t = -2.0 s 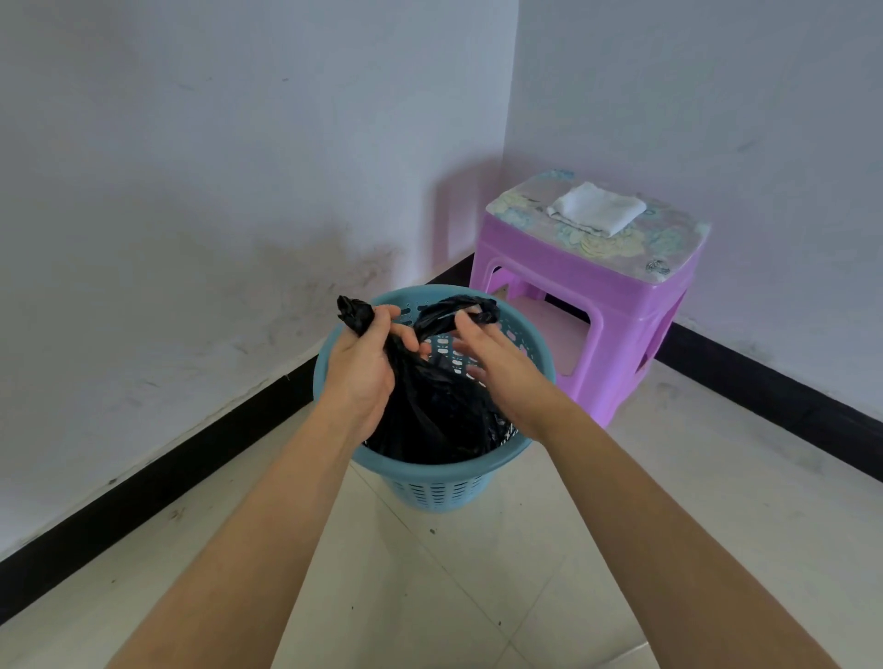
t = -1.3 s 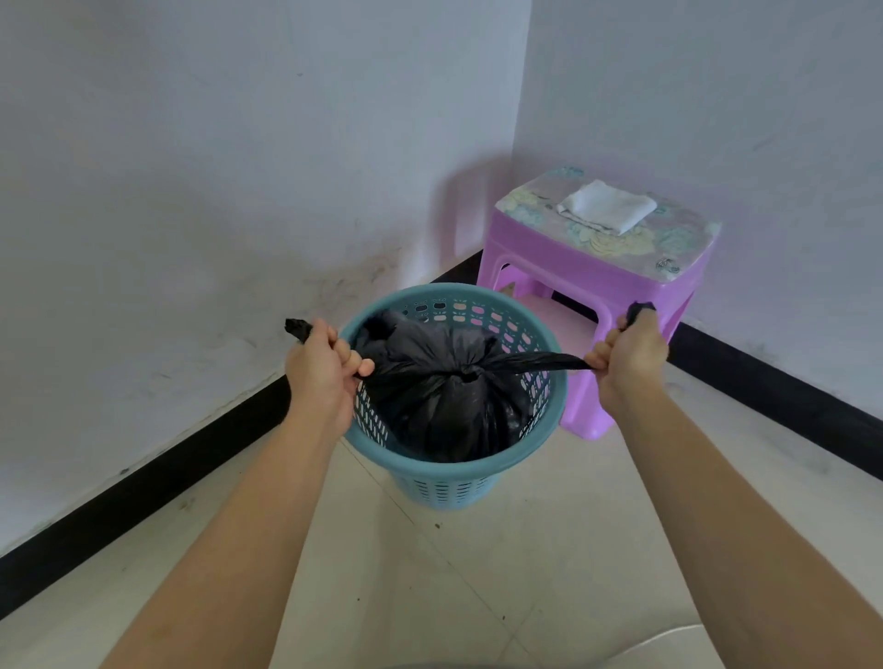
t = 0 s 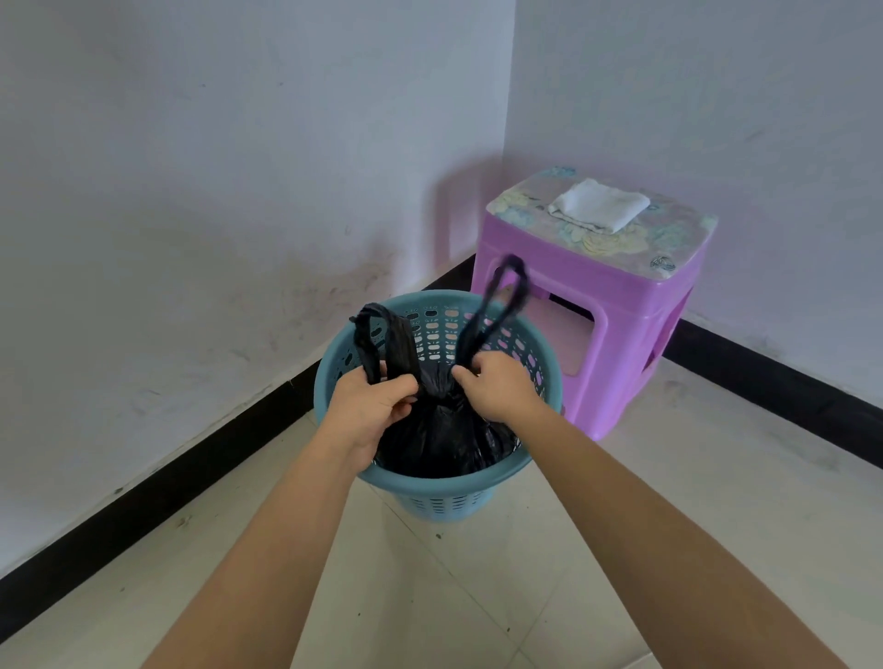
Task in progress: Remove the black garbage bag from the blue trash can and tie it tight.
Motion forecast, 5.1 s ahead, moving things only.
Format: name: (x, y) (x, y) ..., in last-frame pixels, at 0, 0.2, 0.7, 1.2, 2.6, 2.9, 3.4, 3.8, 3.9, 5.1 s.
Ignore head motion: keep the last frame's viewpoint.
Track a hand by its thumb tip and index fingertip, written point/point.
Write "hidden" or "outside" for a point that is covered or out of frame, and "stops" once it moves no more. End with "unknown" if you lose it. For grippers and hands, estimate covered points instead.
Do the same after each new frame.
left hand: (419, 387)/(415, 372) (430, 385)/(416, 360) (392, 310)/(425, 336) (404, 340)/(415, 354) (406, 328)/(407, 354) (412, 337)/(399, 341) (415, 373)/(383, 372) (419, 382)/(386, 373) (420, 380)/(390, 373) (425, 367)/(427, 358)
right hand: (455, 366)/(468, 392) (455, 357)/(454, 359) (474, 326)/(474, 327) (458, 346)/(456, 341) (481, 298)/(488, 311) (469, 330)/(486, 336) (486, 330)/(497, 301) (442, 391)/(419, 377) (438, 382)/(434, 377) (446, 374)/(468, 371)

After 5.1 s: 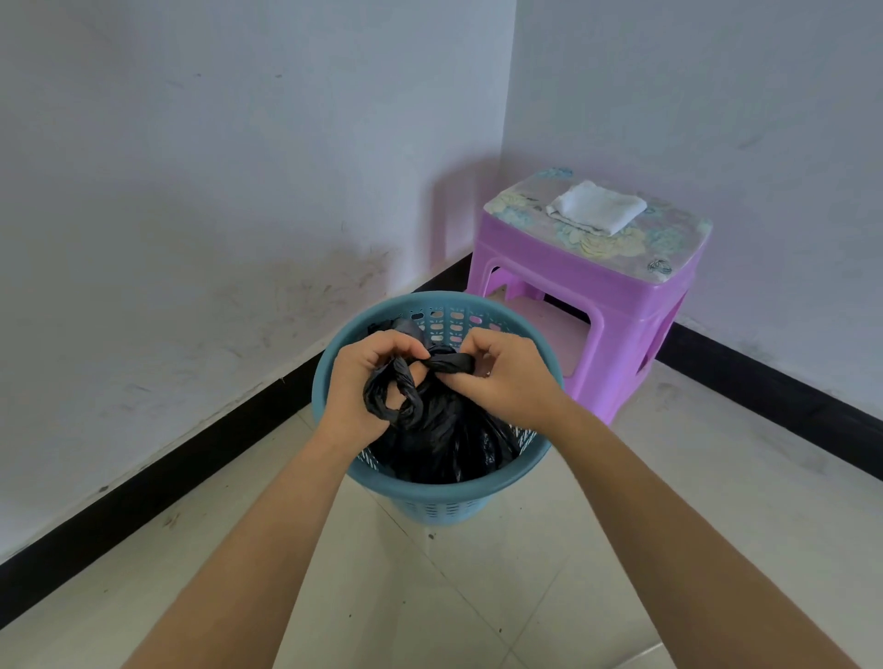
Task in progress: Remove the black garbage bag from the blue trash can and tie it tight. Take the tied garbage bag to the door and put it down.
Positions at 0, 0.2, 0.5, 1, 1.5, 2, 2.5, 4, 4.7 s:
filled black garbage bag: (439, 421) (442, 422) (446, 423) (440, 408) (446, 412) (450, 339) hidden hidden hidden
left hand: (422, 367)/(424, 357) (414, 373)/(420, 356) (428, 379)/(432, 361) (393, 363)/(374, 343) (432, 416)/(413, 340) (402, 313)/(421, 287) unknown
right hand: (442, 374)/(465, 372) (471, 347)/(462, 344) (452, 359)/(452, 363) (479, 350)/(483, 356) (478, 353)/(481, 359) (476, 331)/(494, 295) unknown

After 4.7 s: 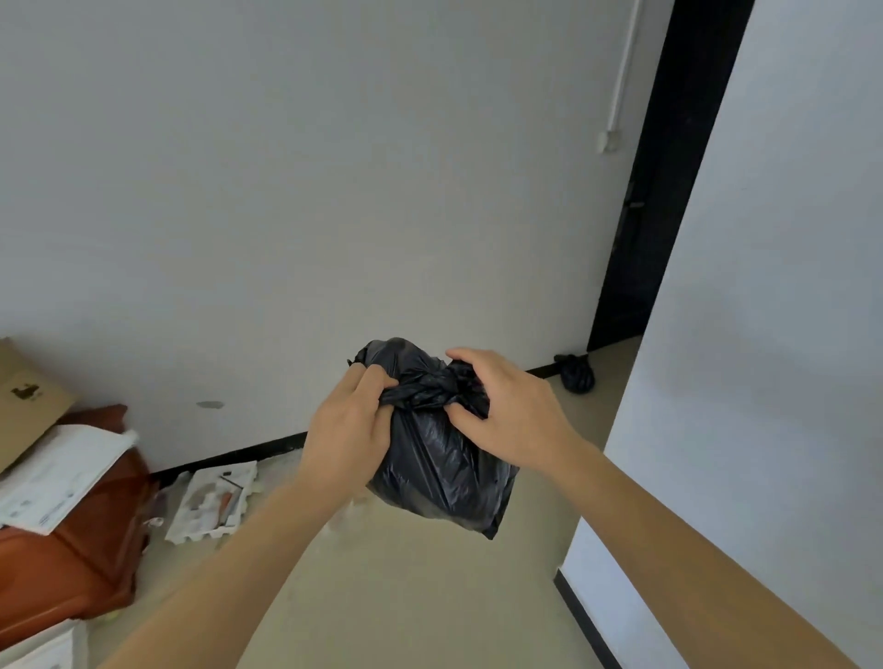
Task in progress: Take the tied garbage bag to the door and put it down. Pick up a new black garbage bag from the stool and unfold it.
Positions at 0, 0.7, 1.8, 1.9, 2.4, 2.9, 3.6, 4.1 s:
filled black garbage bag: (435, 439) (523, 243) (578, 262) (577, 273) (561, 345) (558, 351) (558, 351) hidden
left hand: (377, 402)/(387, 390) (509, 235)/(515, 232) (568, 259)/(570, 259) (567, 268)/(569, 269) (552, 341)/(554, 342) (551, 352)/(548, 351) (573, 167)/(572, 155) (447, 174)/(430, 163)
right hand: (448, 404)/(450, 351) (538, 243)/(546, 224) (585, 262)/(586, 260) (583, 272)/(585, 271) (568, 346)/(572, 346) (569, 356)/(573, 355) (599, 172)/(610, 159) (461, 173)/(456, 156)

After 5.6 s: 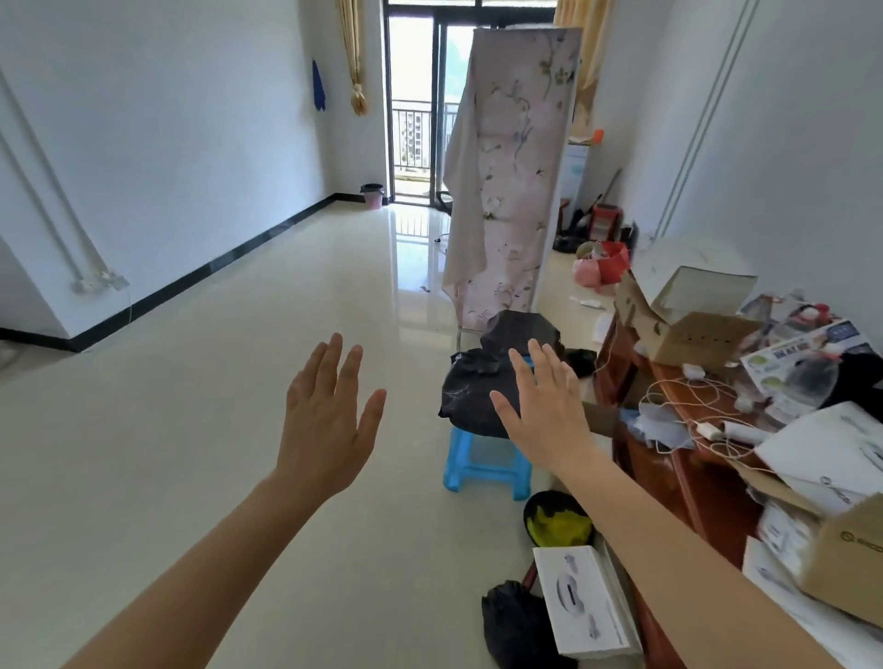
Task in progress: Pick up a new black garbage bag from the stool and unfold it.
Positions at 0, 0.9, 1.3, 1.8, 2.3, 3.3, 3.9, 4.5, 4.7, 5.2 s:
new empty black garbage bag: (477, 392) (477, 392) (477, 392) (467, 378) (420, 316) (102, 319) outside outside outside outside
left hand: (376, 393)/(354, 350) (501, 298)/(499, 290) (474, 382)/(479, 372) (449, 369)/(450, 369) (403, 288)/(405, 285) outside outside outside outside outside
right hand: (497, 389)/(517, 347) (535, 325)/(548, 321) (512, 394)/(526, 393) (485, 372)/(488, 373) (446, 311)/(444, 316) (109, 341)/(81, 341) outside outside outside outside

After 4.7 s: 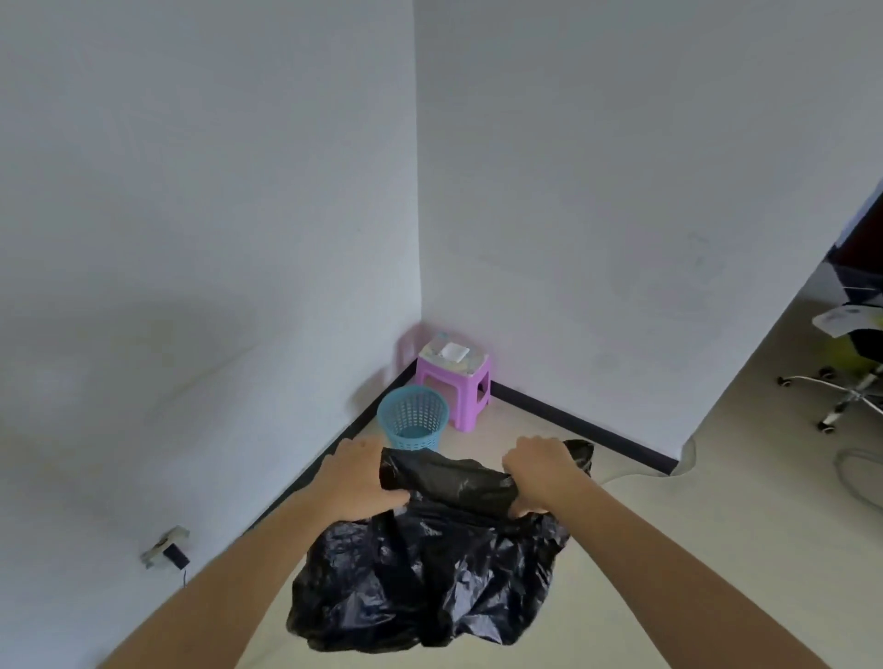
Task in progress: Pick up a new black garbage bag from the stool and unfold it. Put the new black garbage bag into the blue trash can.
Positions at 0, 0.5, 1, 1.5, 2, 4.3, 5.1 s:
new empty black garbage bag: (435, 552) (435, 408) (417, 327) (415, 394) (416, 437) (416, 423) (413, 412)
left hand: (404, 493)/(380, 466) (384, 338)/(377, 343) (385, 315)/(374, 314) (392, 362)/(394, 347) (403, 407)/(402, 411) (390, 390)/(387, 395) (393, 405)/(392, 401)
right hand: (511, 505)/(520, 472) (496, 344)/(497, 334) (438, 310)/(448, 313) (428, 360)/(432, 355) (423, 412)/(415, 412) (450, 404)/(443, 404) (437, 403)/(437, 400)

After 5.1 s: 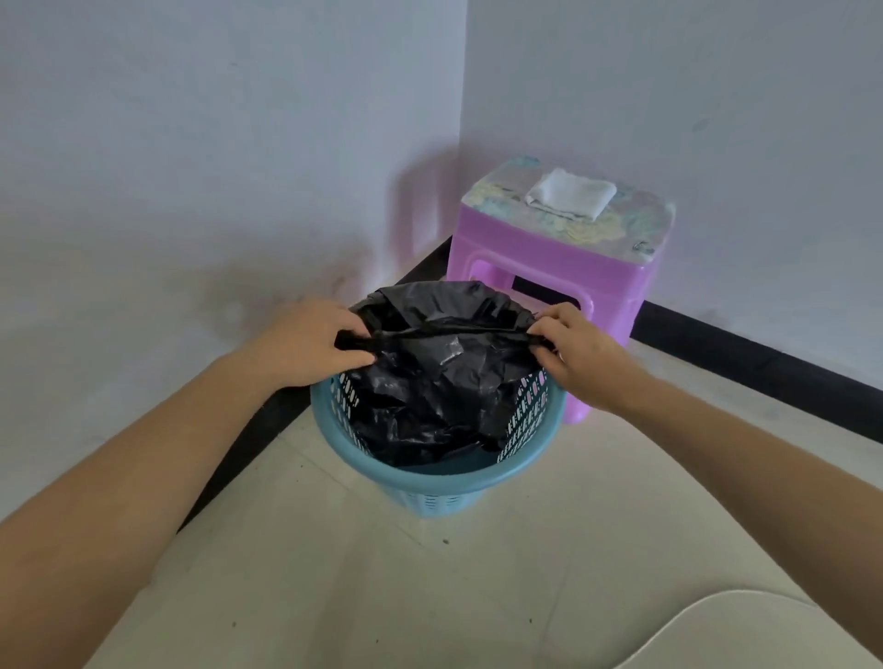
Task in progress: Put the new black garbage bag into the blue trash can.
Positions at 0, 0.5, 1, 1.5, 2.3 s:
new empty black garbage bag: (441, 370) (457, 373) (427, 355) (418, 357) (431, 370)
left hand: (379, 351)/(375, 338) (391, 431)/(373, 424) (330, 404)/(328, 406) (292, 416)/(318, 417) (299, 333)/(289, 343)
right hand: (533, 347)/(531, 336) (581, 391)/(589, 395) (527, 432)/(524, 429) (517, 443)/(501, 415) (532, 340)/(566, 316)

